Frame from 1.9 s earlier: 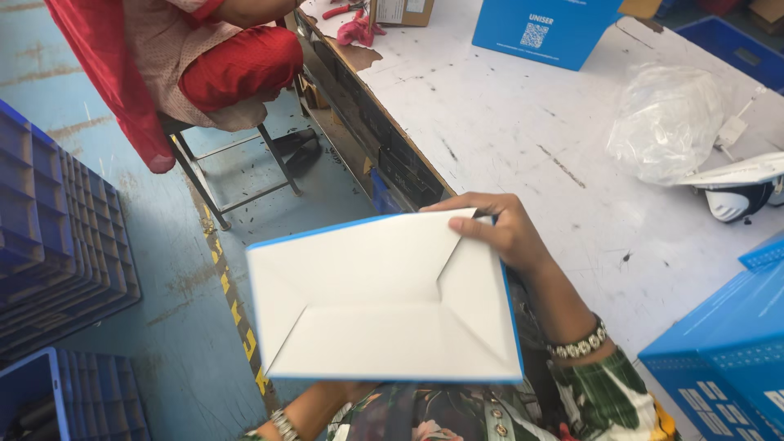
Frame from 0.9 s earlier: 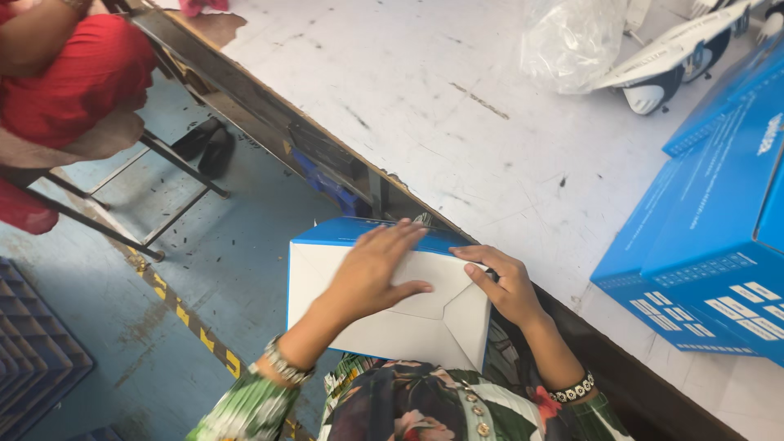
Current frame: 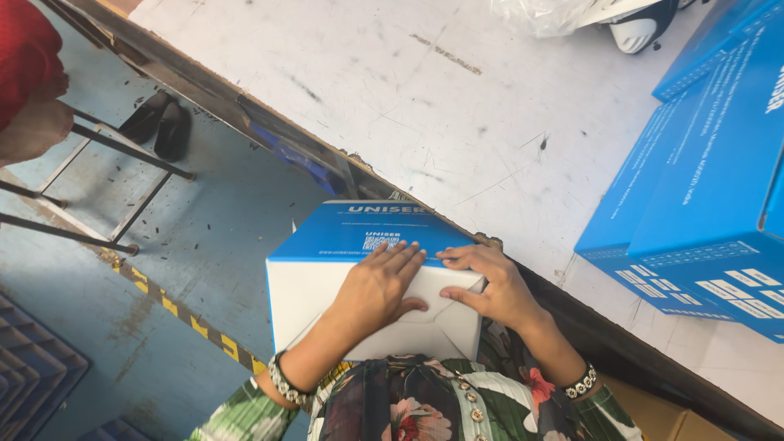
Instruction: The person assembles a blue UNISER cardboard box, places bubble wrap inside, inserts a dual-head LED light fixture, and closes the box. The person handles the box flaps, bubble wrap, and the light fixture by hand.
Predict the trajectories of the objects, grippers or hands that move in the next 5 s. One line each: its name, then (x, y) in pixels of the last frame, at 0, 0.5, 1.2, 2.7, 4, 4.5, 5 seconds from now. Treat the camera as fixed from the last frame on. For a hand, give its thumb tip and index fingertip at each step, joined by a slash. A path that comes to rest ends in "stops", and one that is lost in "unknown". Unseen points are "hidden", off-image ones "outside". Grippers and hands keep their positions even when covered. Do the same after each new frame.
blue UNISER cardboard box: (374, 282) (377, 283) (375, 284) (344, 295) (488, 54) (476, 57) (476, 57)
left hand: (427, 311)/(421, 251) (401, 304)/(396, 249) (402, 320)/(392, 278) (320, 299)/(299, 272) (328, 233)/(316, 208) (412, 250)/(416, 242) (428, 236)/(422, 208)
right hand: (445, 295)/(453, 268) (425, 299)/(422, 254) (416, 312)/(409, 276) (455, 275)/(446, 266) (332, 129)/(347, 112) (452, 307)/(452, 297) (431, 256)/(426, 253)

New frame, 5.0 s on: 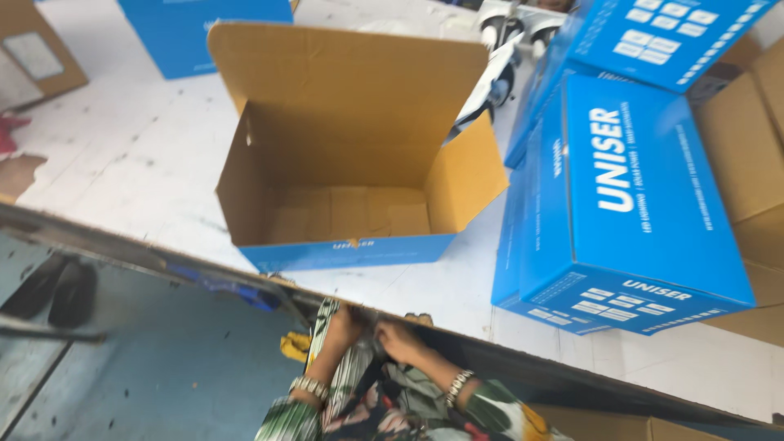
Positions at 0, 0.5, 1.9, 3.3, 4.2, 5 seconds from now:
blue UNISER cardboard box: (355, 159) (355, 159) (355, 159) (355, 159) (270, 113) (264, 116)
clear plastic bag: (370, 337) (398, 337) (414, 354) (465, 360) (421, 279) (390, 320)
left hand: (372, 317)/(359, 292) (388, 360)/(384, 350) (393, 316)/(381, 306) (396, 392)/(405, 347) (295, 191)/(275, 148) (379, 288)/(372, 298)
right hand: (379, 336)/(374, 334) (373, 342)/(371, 332) (416, 350)/(408, 354) (524, 327)/(509, 319) (512, 257)/(483, 239) (427, 324)/(420, 265)

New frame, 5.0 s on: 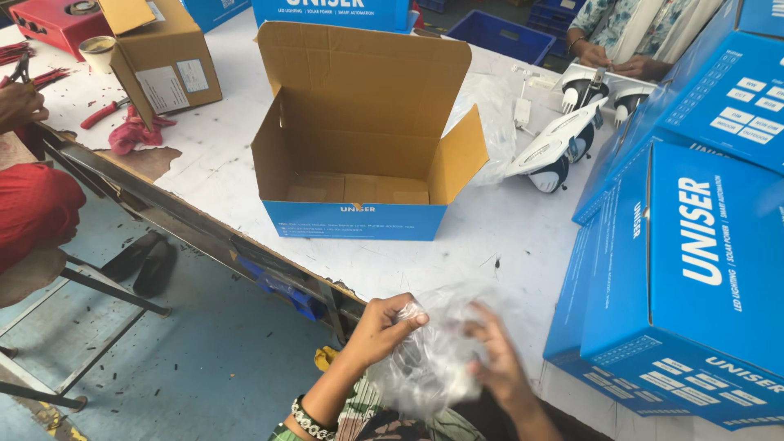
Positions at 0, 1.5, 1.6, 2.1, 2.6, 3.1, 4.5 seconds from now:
clear plastic bag: (435, 349) (461, 283) (460, 284) (444, 321) (492, 375) (472, 315) (419, 278)
left hand: (426, 317)/(417, 326) (394, 305)/(391, 278) (404, 300)/(401, 279) (340, 287)/(341, 286) (417, 325)/(422, 329) (400, 297)/(397, 280) (347, 254)/(351, 244)
right hand: (470, 363)/(470, 304) (523, 312)/(530, 306) (511, 321)/(519, 308) (549, 327)/(552, 314) (432, 366)/(431, 347) (421, 326)/(431, 286) (410, 262)/(421, 231)

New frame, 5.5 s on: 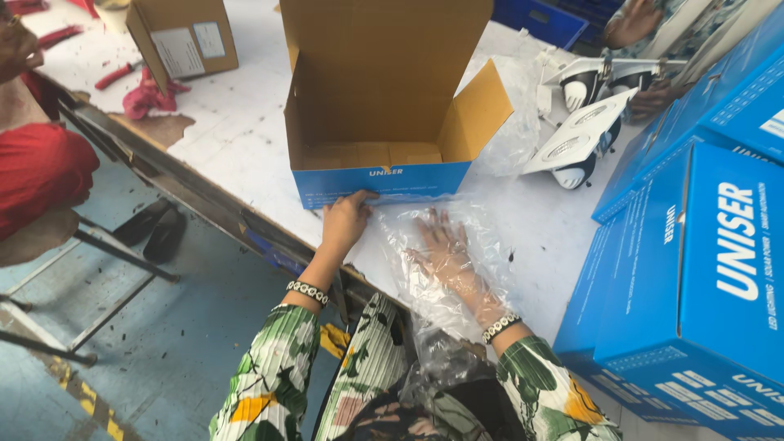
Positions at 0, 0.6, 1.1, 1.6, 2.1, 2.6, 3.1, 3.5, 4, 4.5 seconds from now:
clear plastic bag: (441, 263) (442, 252) (421, 257) (428, 250) (454, 259) (432, 247) (437, 249) (433, 245) (435, 246) (429, 252)
white dual-head LED light fixture: (578, 141) (578, 141) (578, 141) (578, 141) (578, 141) (578, 141) (578, 141) (575, 134) (576, 133) (543, 208)
left hand: (368, 211)/(374, 197) (371, 204)/(377, 189) (357, 195)/(358, 182) (474, 343)/(462, 287) (489, 363)/(476, 297) (446, 327)/(456, 287) (455, 279)/(457, 262) (454, 275)/(455, 259) (455, 277)/(455, 264) (440, 267)/(441, 265)
right hand: (405, 255)/(416, 218) (386, 267)/(381, 230) (431, 355)/(432, 294) (426, 290)/(430, 257) (475, 337)/(470, 310) (447, 316)/(435, 305) (539, 238)/(546, 232) (539, 176)/(600, 169) (535, 171)/(583, 151) (494, 241)/(551, 230)

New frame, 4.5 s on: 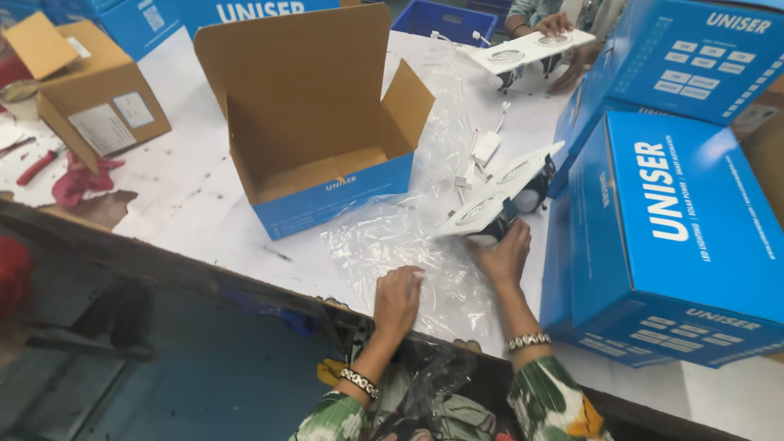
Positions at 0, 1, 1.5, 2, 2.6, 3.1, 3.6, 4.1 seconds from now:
clear plastic bag: (404, 263) (380, 265) (386, 260) (370, 268) (375, 259) (379, 259) (384, 256) (376, 257)
white dual-head LED light fixture: (500, 198) (455, 207) (460, 210) (442, 215) (438, 216) (458, 203) (467, 210) (470, 214)
left hand: (418, 276)/(419, 273) (420, 283)/(414, 283) (422, 286)/(417, 282) (416, 287)/(410, 289) (417, 287)/(413, 282) stops
right hand: (463, 239)/(512, 217) (521, 241)/(519, 236) (519, 228)/(534, 220) (492, 249)/(509, 232) (481, 240)/(481, 222) (512, 223)/(498, 237) (525, 233)/(501, 217) (532, 239)/(510, 221)

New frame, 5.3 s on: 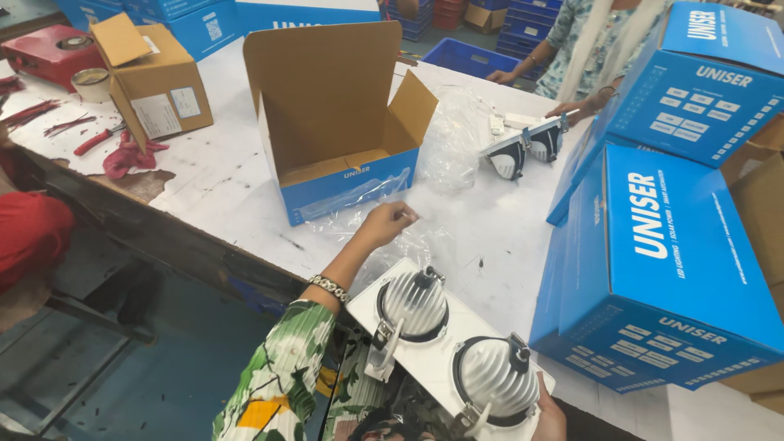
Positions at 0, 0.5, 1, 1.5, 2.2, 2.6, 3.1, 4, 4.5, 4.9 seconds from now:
clear plastic bag: (368, 227) (333, 242) (414, 210) (418, 185) (413, 162) (437, 171) (399, 186) (453, 208) (456, 212) (473, 244)
white dual-head LED light fixture: (451, 345) (466, 323) (429, 342) (462, 318) (468, 296) (469, 283) (434, 273) (470, 258) (474, 241) (473, 260)
left hand: (413, 218)/(411, 218) (382, 249)/(390, 246) (412, 249)/(419, 250) (440, 247)/(445, 241) (477, 244)/(487, 239) (430, 264)/(436, 260) (496, 301)/(508, 297) (428, 284)/(427, 258) (437, 308)/(445, 303) (407, 272)/(416, 268)
right hand: (543, 374)/(516, 368) (547, 363)/(515, 343) (518, 367)/(484, 350) (544, 355)/(514, 333) (544, 338)/(519, 313) (545, 332)/(515, 307) (510, 320)/(483, 294) (520, 318)/(496, 295) (534, 301)/(513, 280) (516, 308)/(500, 290)

